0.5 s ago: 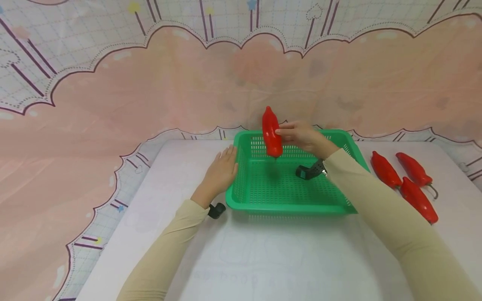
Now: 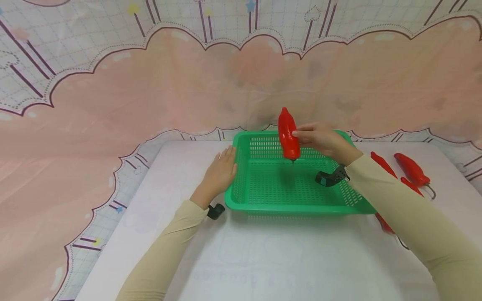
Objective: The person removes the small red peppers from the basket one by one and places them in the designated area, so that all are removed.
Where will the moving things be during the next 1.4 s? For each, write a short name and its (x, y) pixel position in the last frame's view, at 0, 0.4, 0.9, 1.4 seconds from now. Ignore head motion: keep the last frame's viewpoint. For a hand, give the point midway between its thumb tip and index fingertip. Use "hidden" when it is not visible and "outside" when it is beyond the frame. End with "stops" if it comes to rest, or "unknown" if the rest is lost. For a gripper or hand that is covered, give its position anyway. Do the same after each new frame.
red pepper: (288, 135) (301, 135) (317, 136) (343, 139)
right hand: (286, 131) (299, 132) (316, 133) (343, 134)

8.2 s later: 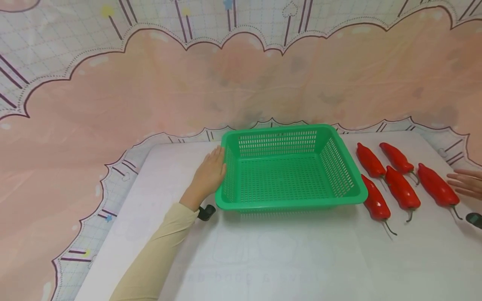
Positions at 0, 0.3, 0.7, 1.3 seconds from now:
right hand: (450, 193) (450, 180) unknown

